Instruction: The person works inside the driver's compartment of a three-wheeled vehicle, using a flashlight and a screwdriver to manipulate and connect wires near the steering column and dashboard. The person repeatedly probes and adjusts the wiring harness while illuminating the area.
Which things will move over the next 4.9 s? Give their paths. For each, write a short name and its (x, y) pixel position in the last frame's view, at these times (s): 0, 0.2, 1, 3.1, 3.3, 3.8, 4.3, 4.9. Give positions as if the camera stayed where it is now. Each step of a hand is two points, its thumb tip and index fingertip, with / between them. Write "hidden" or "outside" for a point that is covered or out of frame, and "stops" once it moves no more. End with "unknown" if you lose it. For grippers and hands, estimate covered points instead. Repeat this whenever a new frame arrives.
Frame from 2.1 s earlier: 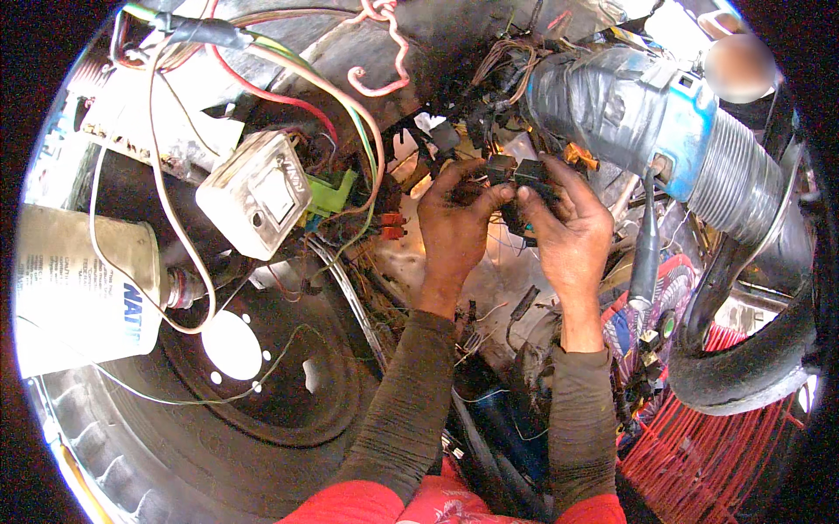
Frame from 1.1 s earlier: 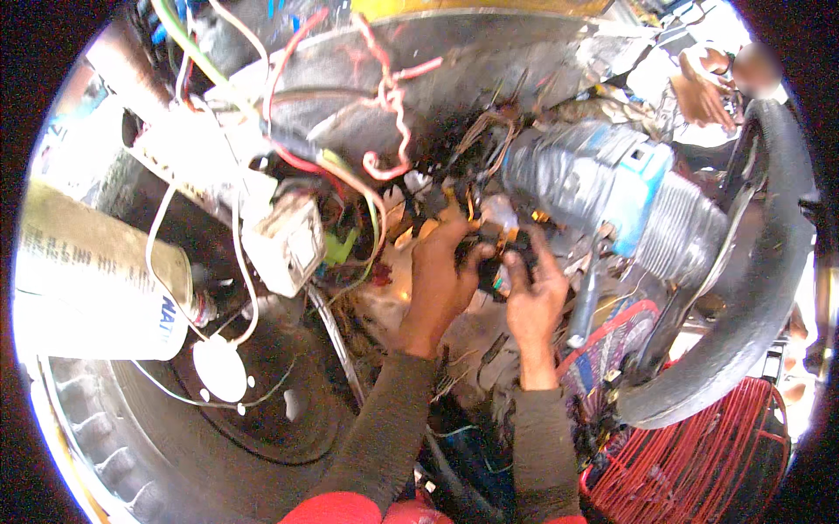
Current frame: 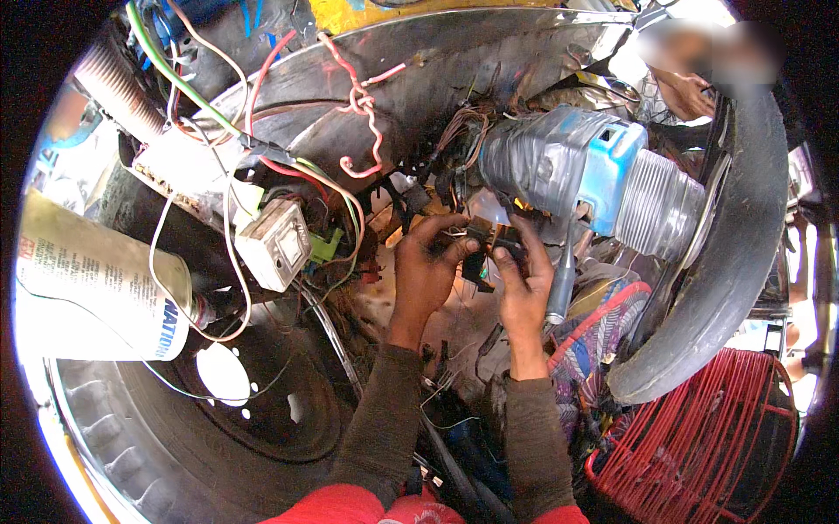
black cube relay: (506, 237) (514, 249) (499, 240) (503, 276) (495, 258) (487, 237) (492, 257) (491, 257)
black wiring harness with relay socket: (477, 232) (486, 238) (467, 241) (440, 223) (437, 223) (439, 225) (445, 227) (437, 227)
left hand: (474, 246)/(462, 220) (481, 252)/(472, 229) (476, 241)/(473, 230) (434, 220)/(438, 219) (429, 216)/(433, 213) (430, 213)/(434, 210) (435, 218)/(442, 217) (426, 218)/(425, 210)
right hand: (501, 250)/(516, 221) (513, 259)/(524, 230) (494, 263)/(497, 229) (504, 241)/(502, 238) (488, 245)/(492, 232) (476, 246)/(483, 224) (480, 264)/(487, 234) (477, 257)/(492, 238)

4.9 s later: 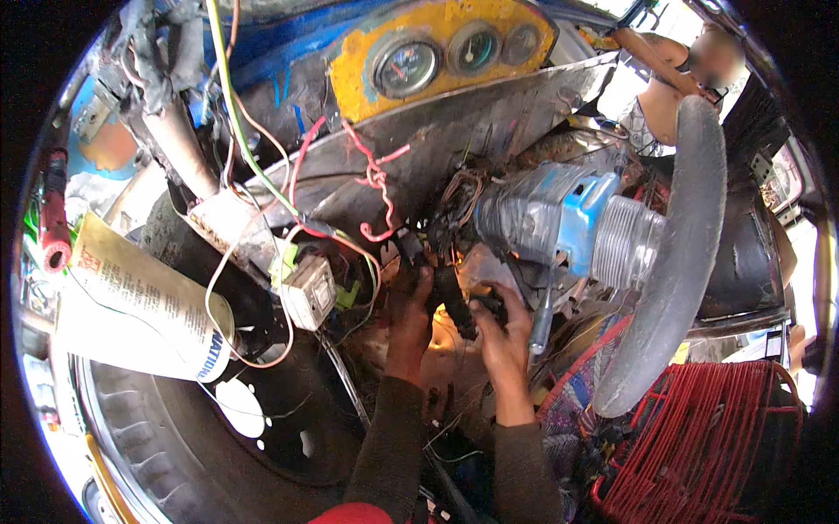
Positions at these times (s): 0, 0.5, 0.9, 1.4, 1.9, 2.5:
black cube relay: (488, 301) (467, 284) (473, 285) (478, 287) stops
black wiring harness with relay socket: (439, 276) (439, 278) (445, 279) (453, 279) stops
left hand: (429, 269)/(428, 261) (433, 271)/(439, 271) (437, 270)/(444, 269) (443, 270)/(443, 271) (449, 270)/(450, 272) (449, 269)/(450, 273)
right hand: (475, 302)/(488, 284) (457, 291)/(473, 272) (462, 295)/(479, 273) stops

